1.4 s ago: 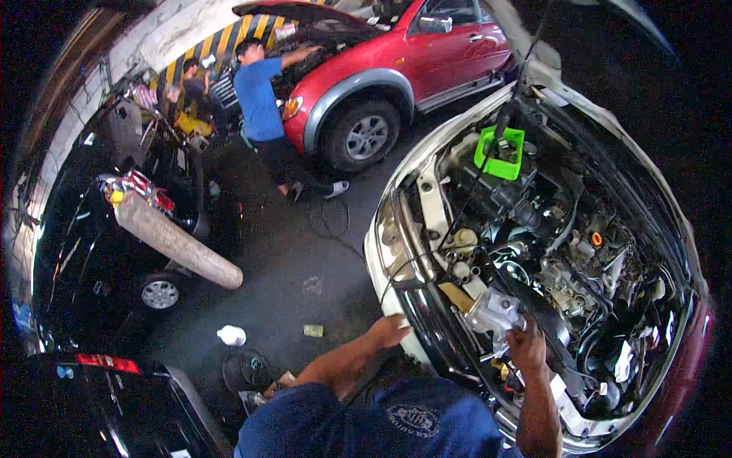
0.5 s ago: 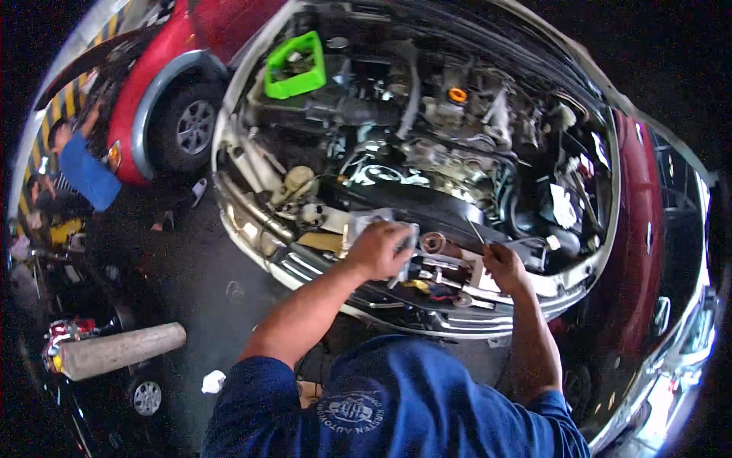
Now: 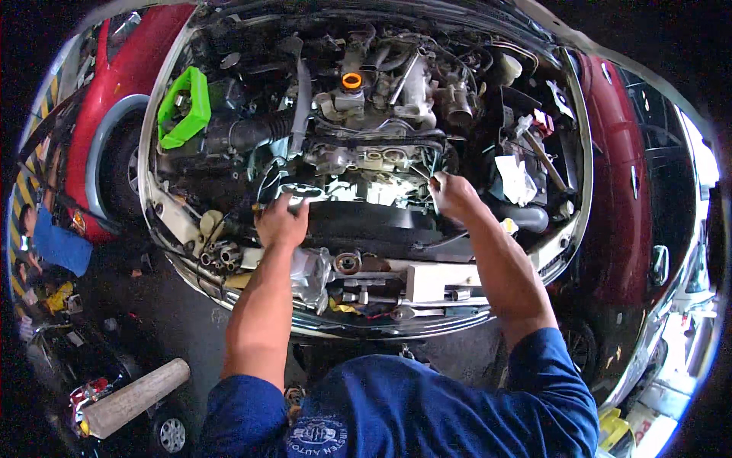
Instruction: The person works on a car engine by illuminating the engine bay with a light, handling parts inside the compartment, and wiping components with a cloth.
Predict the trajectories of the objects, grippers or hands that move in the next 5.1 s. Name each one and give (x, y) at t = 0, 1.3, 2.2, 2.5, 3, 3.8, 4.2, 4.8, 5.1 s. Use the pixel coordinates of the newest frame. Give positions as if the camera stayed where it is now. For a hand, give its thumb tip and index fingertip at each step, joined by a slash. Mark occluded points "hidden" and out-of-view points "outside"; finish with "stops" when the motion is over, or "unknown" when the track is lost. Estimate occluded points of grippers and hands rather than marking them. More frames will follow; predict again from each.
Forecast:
slim metal wrench: (433, 172) (429, 172) (424, 165) (424, 162) (413, 168) (416, 173) (385, 170) (373, 166) (368, 170)
left hand: (306, 202)/(290, 198) (308, 207)/(294, 197) (306, 212)/(296, 194) (304, 209)/(295, 201) (305, 207)/(295, 208) (306, 205)/(293, 205) (305, 205)/(291, 204) (356, 194)/(349, 178) (356, 193)/(354, 182)
right hand: (432, 183)/(437, 183) (430, 177)/(433, 174) (433, 175)/(435, 169) (430, 173)/(433, 170) (420, 185)/(428, 186) (420, 186)/(421, 184) (379, 170)/(380, 181) (360, 167)/(364, 175) (360, 170)/(365, 174)

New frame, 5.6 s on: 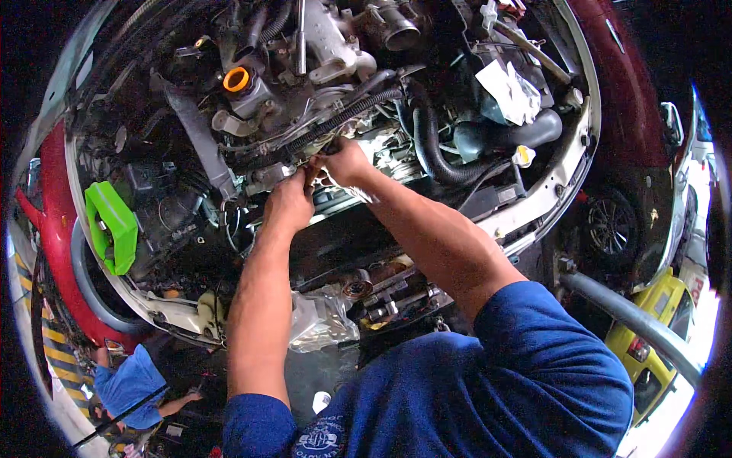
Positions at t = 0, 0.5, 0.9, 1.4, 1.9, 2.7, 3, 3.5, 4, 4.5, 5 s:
left hand: (309, 188)/(306, 176) (318, 186)/(307, 173) (319, 183)/(314, 169) (308, 196)/(305, 183) (317, 183)/(308, 182) (328, 202)/(316, 198) (316, 200)/(306, 192) (313, 184)/(300, 178) (305, 186)/(292, 184) (304, 202)/(283, 193) (310, 200)/(292, 196)
right hand: (313, 156)/(317, 151) (314, 166)/(320, 156) (312, 164)/(318, 154) (318, 162)/(322, 158) (314, 163)/(323, 153) (324, 165)/(328, 162) (320, 165)/(323, 160) (313, 166)/(320, 160) (305, 166)/(319, 156) stops

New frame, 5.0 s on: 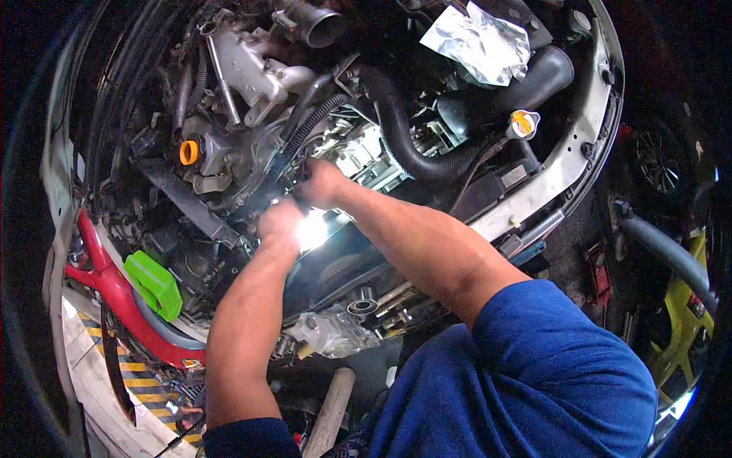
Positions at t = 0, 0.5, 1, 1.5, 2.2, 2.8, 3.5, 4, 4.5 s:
slim metal wrench: hidden hidden hidden hidden hidden hidden (330, 147) (329, 133) (331, 128)
left hand: (309, 221)/(294, 220) (306, 222)/(290, 214) (307, 224)/(286, 213) (308, 191)/(305, 146) (305, 196)/(304, 142) (308, 201)/(305, 144) (312, 182)/(309, 139) (319, 178)/(313, 143) (334, 168)/(312, 147)
right hand: (300, 189)/(305, 172) (302, 197)/(308, 176) (296, 195)/(305, 178) (291, 195)/(299, 187) (289, 201)/(291, 184) (319, 188)/(333, 183) (353, 160)/(354, 155) (359, 152)/(359, 149) (365, 135)/(369, 134)

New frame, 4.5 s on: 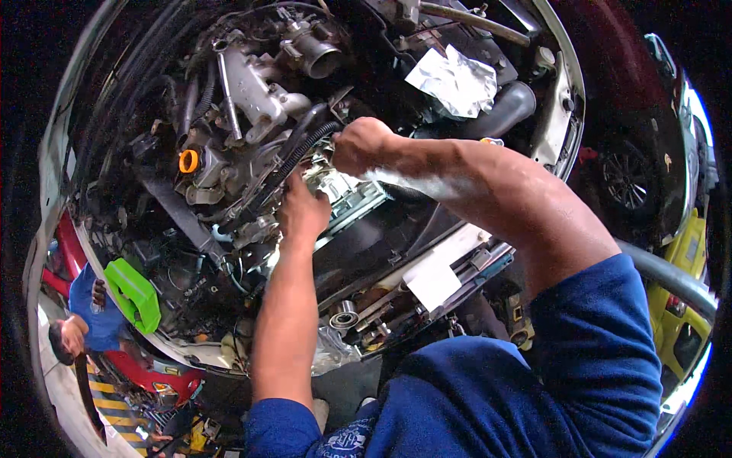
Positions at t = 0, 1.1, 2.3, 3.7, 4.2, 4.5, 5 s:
slim metal wrench: (320, 152) hidden (329, 157) (328, 159) (325, 160) (326, 160) (336, 154)
left hand: (319, 191)/(300, 170) (321, 149)/(316, 154) (307, 161)/(310, 157) (304, 164)/(308, 161) (305, 163)/(310, 159) (301, 166)/(306, 159) (311, 173)/(314, 162)
right hand: (350, 160)/(353, 160) (365, 145)/(354, 139) (353, 155)/(344, 153) (349, 148)/(344, 151) (349, 151)/(336, 153) (336, 160)/(329, 161) (367, 152)/(356, 151)

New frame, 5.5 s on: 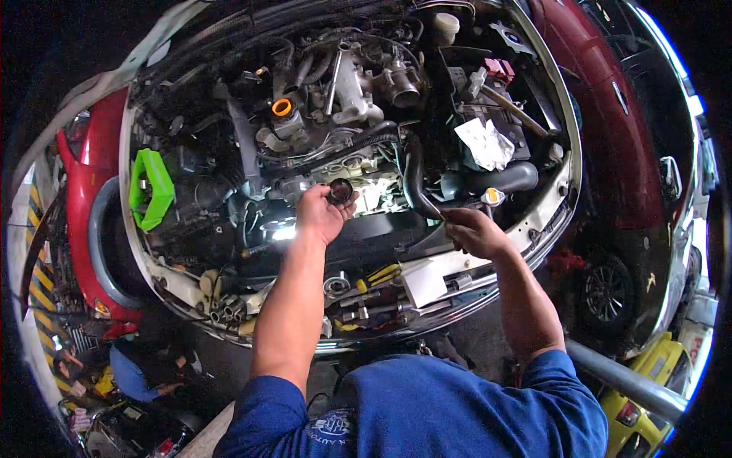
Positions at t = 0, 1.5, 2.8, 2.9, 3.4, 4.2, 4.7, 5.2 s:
work light with bright bulb: (280, 232) (280, 232) (280, 232) (280, 232) (279, 236) (282, 229) (313, 214) (313, 219)
slim metal wrench: (435, 208) (413, 279) (404, 290) (421, 292) (419, 259) (397, 183) (387, 170) (387, 151)
left hand: (329, 188)/(343, 185) (302, 404)/(305, 408) (262, 347)/(259, 341) (261, 332)/(256, 324) (253, 252)/(248, 249) (254, 238)/(250, 232) (267, 225)/(264, 213) (275, 229)/(274, 221)
right hand: (449, 227)/(440, 216) (418, 291)/(419, 276) (424, 307)/(420, 294) (437, 306)/(433, 295) (436, 289)/(435, 271) (402, 195)/(400, 185) (393, 179)/(390, 175) (396, 162)/(397, 158)

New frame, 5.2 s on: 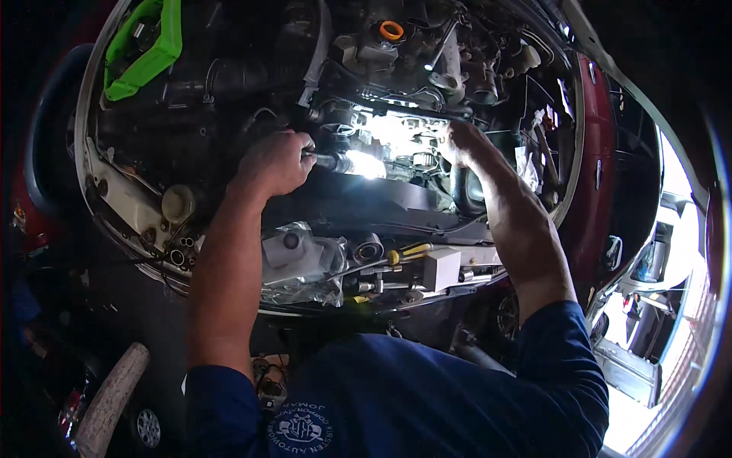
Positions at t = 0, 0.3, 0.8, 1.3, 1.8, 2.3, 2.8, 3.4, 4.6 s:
work light with bright bulb: (355, 164) (359, 166) (352, 160) (353, 159) (352, 159) (354, 159) (353, 158) (351, 158) (373, 158)
slim metal wrench: (440, 129) (438, 131) (429, 138) (426, 124) (421, 122) (423, 124) (422, 124) (426, 121) (431, 145)
right hand: (446, 144)/(445, 140) (447, 144)/(448, 144) (435, 146)/(433, 147) (434, 139)/(435, 135) (433, 138)/(434, 131) (430, 142)/(434, 133) (429, 138)/(431, 132) (431, 136)/(434, 128) (425, 157)/(422, 151)

